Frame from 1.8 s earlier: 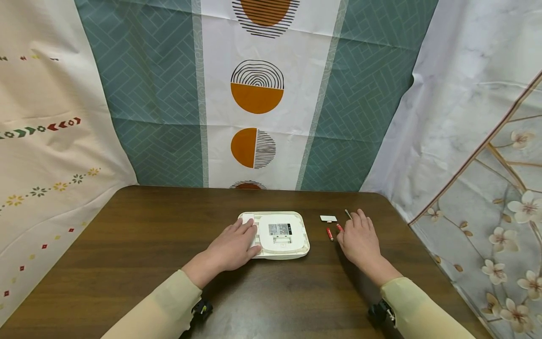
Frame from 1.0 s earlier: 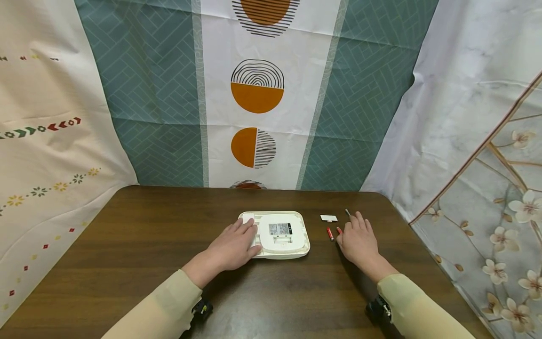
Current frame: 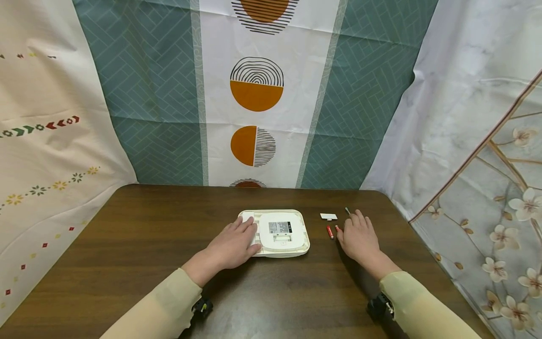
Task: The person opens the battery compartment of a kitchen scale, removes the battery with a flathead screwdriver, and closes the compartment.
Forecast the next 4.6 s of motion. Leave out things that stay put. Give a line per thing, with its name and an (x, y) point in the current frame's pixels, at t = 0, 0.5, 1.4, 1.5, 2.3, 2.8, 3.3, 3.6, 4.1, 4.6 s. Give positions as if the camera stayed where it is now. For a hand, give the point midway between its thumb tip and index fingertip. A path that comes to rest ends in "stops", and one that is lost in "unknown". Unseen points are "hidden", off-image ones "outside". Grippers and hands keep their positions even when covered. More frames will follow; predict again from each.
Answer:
small white battery cover: (329, 217) (329, 217) (329, 217) (329, 217) (326, 215) (325, 213) (326, 210) (326, 207) (318, 212) (306, 220)
right hand: (343, 230) (338, 218) (331, 215) (330, 216) (328, 219) (328, 218) (327, 213) (326, 212) (319, 215) (307, 222)

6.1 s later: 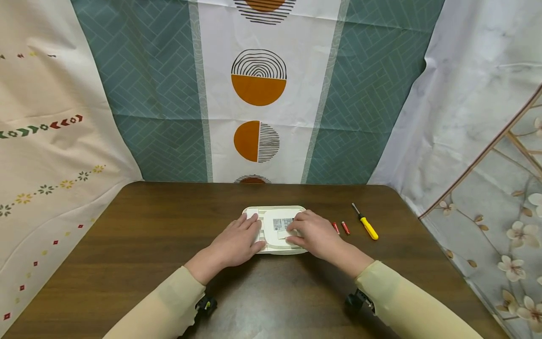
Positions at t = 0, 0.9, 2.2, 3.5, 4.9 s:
right hand: (285, 239) (284, 237) (286, 230) (289, 227) (297, 222)

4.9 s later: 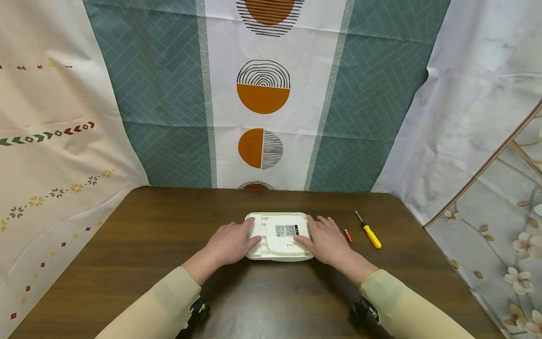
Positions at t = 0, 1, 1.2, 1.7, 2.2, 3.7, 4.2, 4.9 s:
pale green and white kitchen scale: (279, 235) (277, 233) (277, 229) (278, 221) (279, 213) (281, 210) (282, 223) (282, 232)
left hand: (253, 231) (259, 223) (257, 217) (256, 207) (252, 199) (252, 214) (259, 229) (259, 239)
right hand: (299, 228) (298, 222) (299, 217) (303, 207) (304, 203) (306, 210) (307, 220) (305, 232)

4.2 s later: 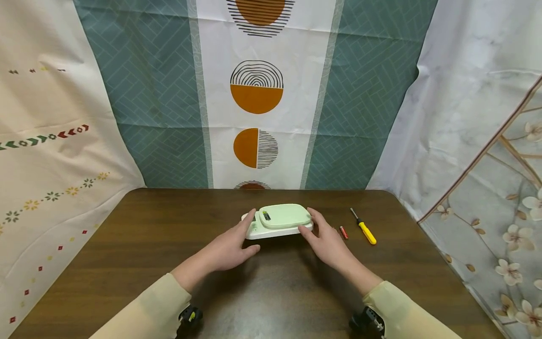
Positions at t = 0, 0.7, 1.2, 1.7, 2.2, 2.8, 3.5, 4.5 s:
pale green and white kitchen scale: (277, 221) (278, 231) (278, 231) (279, 231) (279, 232) (279, 232) (276, 231) (274, 232)
left hand: (254, 228) (255, 238) (257, 214) (261, 209) (261, 210) (260, 212) (255, 219) (257, 239)
right hand: (302, 218) (300, 230) (293, 249) (290, 257) (289, 257) (288, 256) (288, 240) (286, 225)

